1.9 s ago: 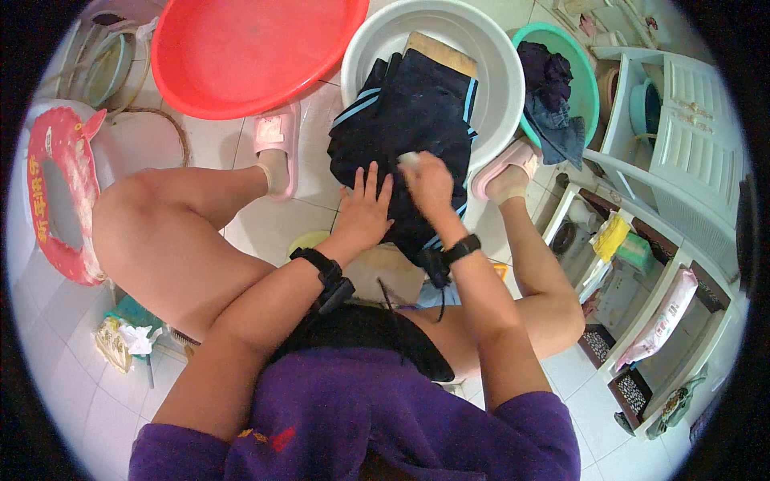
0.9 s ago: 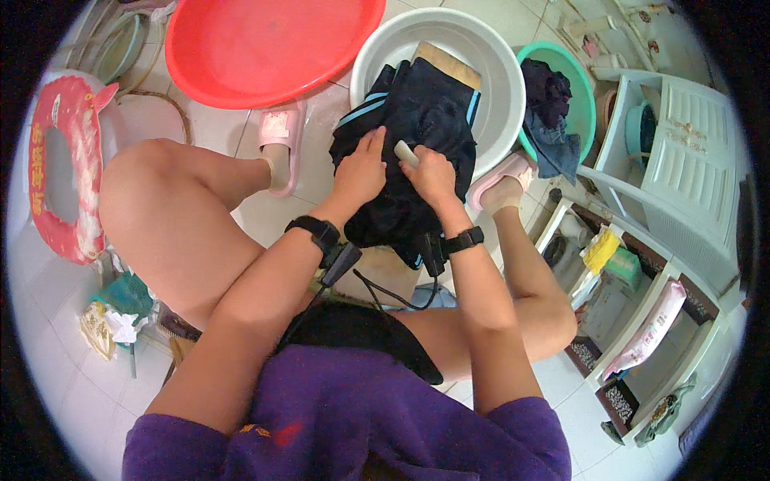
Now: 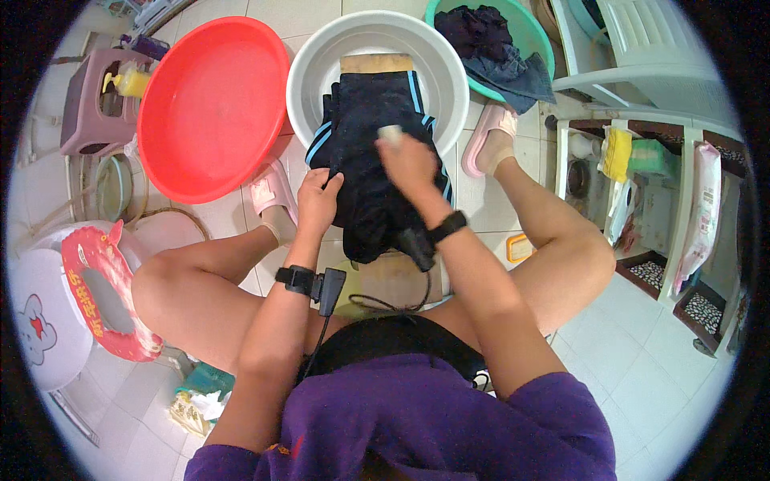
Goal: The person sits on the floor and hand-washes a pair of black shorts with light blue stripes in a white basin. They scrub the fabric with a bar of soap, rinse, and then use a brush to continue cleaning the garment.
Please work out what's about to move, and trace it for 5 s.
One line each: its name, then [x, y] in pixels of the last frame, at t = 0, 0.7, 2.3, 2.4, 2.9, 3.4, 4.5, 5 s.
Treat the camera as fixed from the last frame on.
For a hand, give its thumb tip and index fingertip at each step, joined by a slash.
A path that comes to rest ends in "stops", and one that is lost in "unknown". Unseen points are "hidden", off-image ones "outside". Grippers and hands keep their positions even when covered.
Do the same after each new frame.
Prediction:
white bar of soap: [390, 136] [405, 146] [424, 189] [430, 191] [414, 179] [414, 178] [387, 186] [424, 196]
left hand: [337, 177]/[333, 176] [338, 179]/[340, 187] [368, 197]/[352, 200] [367, 198]/[352, 202] [330, 215]/[322, 218] [376, 221]/[376, 207] [389, 261]/[394, 257] [378, 247]/[363, 178]
right hand: [387, 147]/[399, 152] [401, 154]/[410, 158] [407, 196]/[417, 198] [416, 196]/[426, 199] [405, 187]/[417, 191] [410, 184]/[417, 186] [385, 193]/[398, 188] [416, 204]/[429, 204]

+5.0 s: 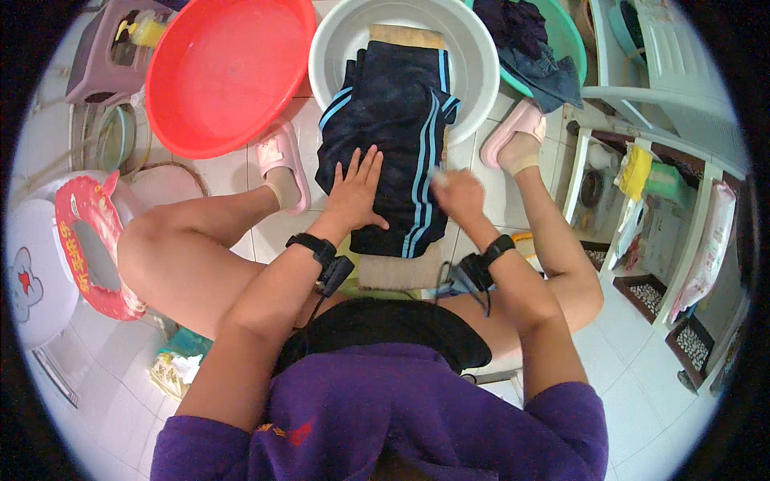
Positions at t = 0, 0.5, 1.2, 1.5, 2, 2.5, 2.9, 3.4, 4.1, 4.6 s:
black garment with light blue stripes: [390, 138] [391, 136] [386, 137] [387, 130] [390, 133] [390, 132] [390, 135] [395, 116] [380, 115] [381, 117]
white bar of soap: [438, 179] [430, 129] [416, 121] [392, 156] [388, 163] [385, 161] [434, 159] [421, 137] [404, 158] [421, 129]
left hand: [383, 225]/[378, 151] [385, 225]/[378, 155] [388, 228]/[382, 172] [377, 208]/[359, 190] [373, 206]/[370, 195] [357, 176]/[361, 176] [363, 163]/[367, 164] [411, 160]/[409, 147] [379, 148]/[391, 143] [393, 154]/[399, 145]
right hand: [429, 186]/[442, 188] [425, 134]/[441, 138] [405, 126]/[421, 127] [385, 158]/[407, 154] [388, 163]/[409, 161] [385, 164]/[404, 164] [429, 166]/[438, 163] [422, 145]/[409, 129] [374, 146]/[397, 151] [396, 126]/[406, 129]

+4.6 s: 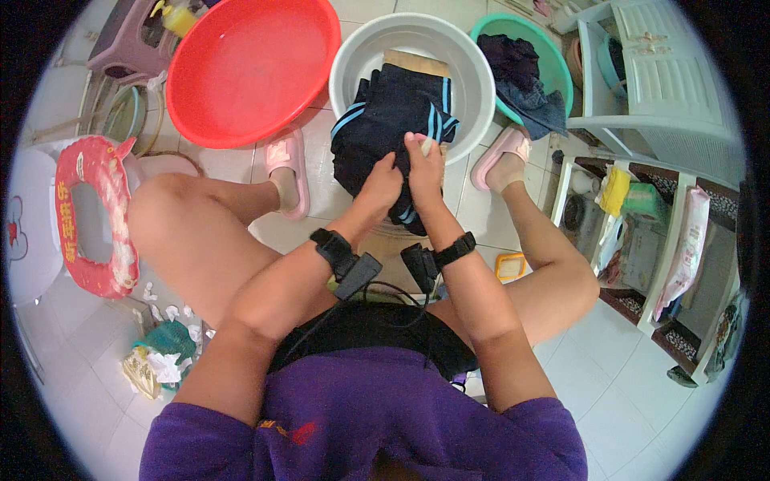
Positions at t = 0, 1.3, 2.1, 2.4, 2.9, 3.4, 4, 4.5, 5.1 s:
black garment with light blue stripes: [390, 130] [396, 142] [394, 147] [394, 149] [396, 147] [398, 145] [392, 150] [393, 151] [396, 156]
white bar of soap: [423, 144] [388, 180] [422, 137] [407, 213] [436, 144] [444, 150] [494, 146] [412, 137] hidden
left hand: [398, 163]/[402, 158] [403, 230]/[376, 183] unknown
right hand: [402, 138]/[409, 144] [379, 183]/[396, 170] [409, 135]/[428, 140] [396, 203]/[415, 200] [443, 129]/[447, 145] [430, 143]/[434, 148] [474, 149]/[479, 140] [402, 134]/[414, 124] [392, 151]/[405, 151]

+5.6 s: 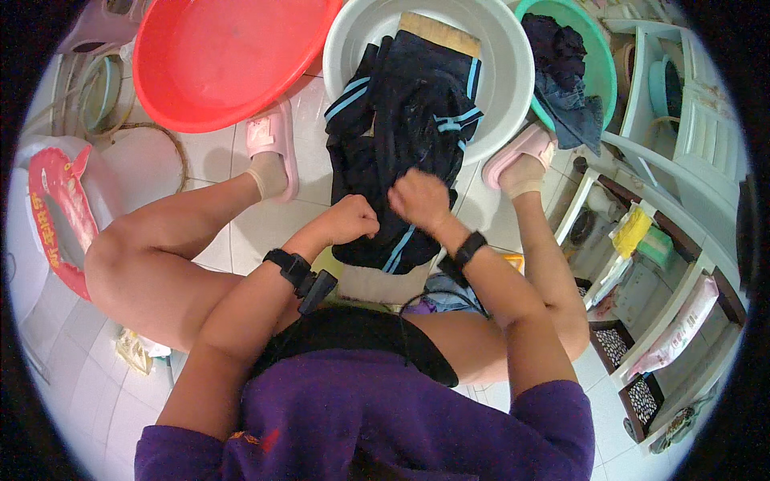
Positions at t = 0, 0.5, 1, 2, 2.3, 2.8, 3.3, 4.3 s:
black garment with light blue stripes: [404, 144] [401, 142] [399, 155] [389, 176] [390, 176] [383, 174] [400, 167] [393, 165]
white bar of soap: hidden [442, 116] [501, 132] [441, 167] [436, 158] [427, 146] [350, 164] [356, 129]
left hand: [376, 227]/[367, 232] [393, 227]/[389, 209] [391, 208]/[400, 170] [385, 164]/[381, 153] [364, 172]/[362, 179] [331, 170]/[355, 167] [326, 150]/[330, 139] [342, 173]/[345, 161]
right hand: [391, 189]/[406, 188] [411, 117]/[443, 99] [480, 98]/[476, 90] [423, 159]/[441, 141] [437, 158]/[451, 145] [409, 155]/[419, 142] [353, 180]/[356, 148] [361, 143]/[381, 140]

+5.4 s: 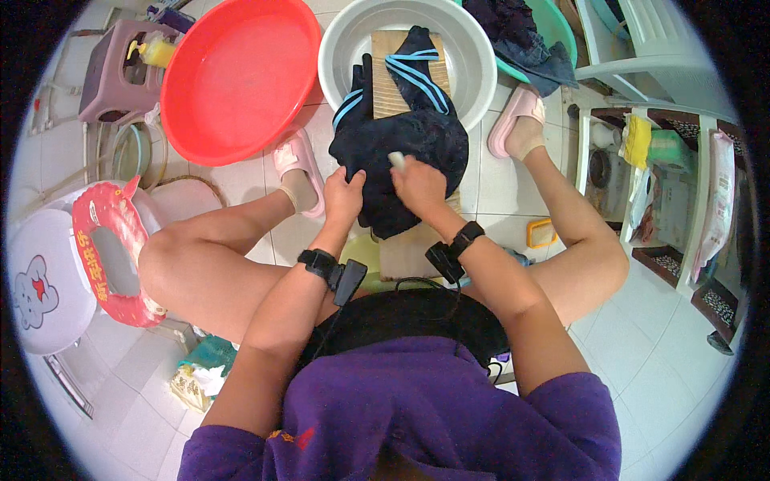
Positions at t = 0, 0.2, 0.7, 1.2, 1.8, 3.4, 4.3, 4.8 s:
black garment with light blue stripes: [399, 147] [397, 153] [394, 154] [404, 151] [388, 151] [394, 147] [564, 57] [499, 34]
white bar of soap: [397, 161] [474, 148] [454, 145] [455, 157] [452, 164] [449, 156] hidden hidden
left hand: [358, 172]/[355, 177] [354, 178]/[356, 182] [351, 191]/[339, 190] [386, 141]/[379, 123] [362, 171]/[342, 182] [385, 185]/[397, 142] unknown
right hand: [395, 171]/[409, 171] [458, 150]/[469, 156] [445, 151]/[455, 156] [450, 147]/[449, 150] [442, 160]/[439, 160] [437, 158]/[439, 158] unknown

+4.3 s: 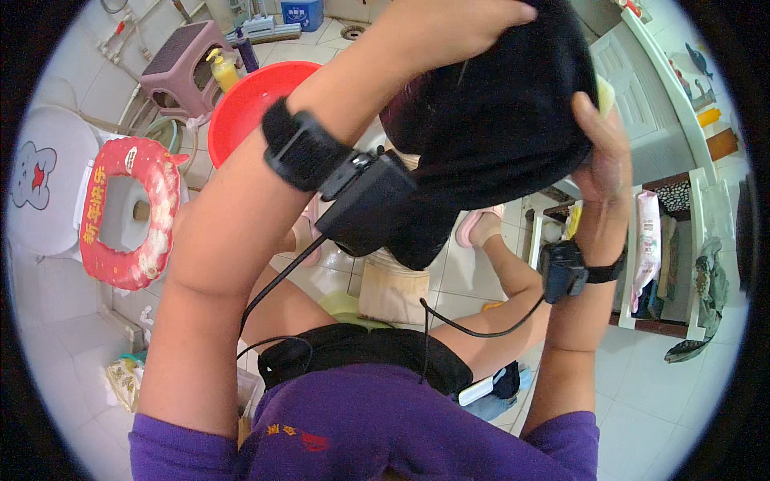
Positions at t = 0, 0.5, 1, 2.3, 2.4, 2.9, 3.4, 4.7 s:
black garment with light blue stripes: [481, 126] [472, 134] [454, 148] [402, 200] [400, 197] [398, 209] [393, 201] [392, 213]
white bar of soap: [604, 96] [581, 65] hidden [431, 211] [425, 205] [437, 254] [388, 223] [395, 190]
left hand: outside [404, 221]/[403, 183] [435, 262]/[441, 234] [398, 203]/[381, 203] [401, 200]/[385, 203] [360, 209]/[355, 206] [382, 265]/[378, 224] [374, 268]/[350, 226]
right hand: [560, 94]/[538, 67] [547, 54]/[535, 47] [543, 50]/[533, 44] [418, 207]/[430, 217] [413, 207]/[427, 213] [431, 257]/[431, 258] [381, 227]/[395, 216] [394, 197]/[400, 198]

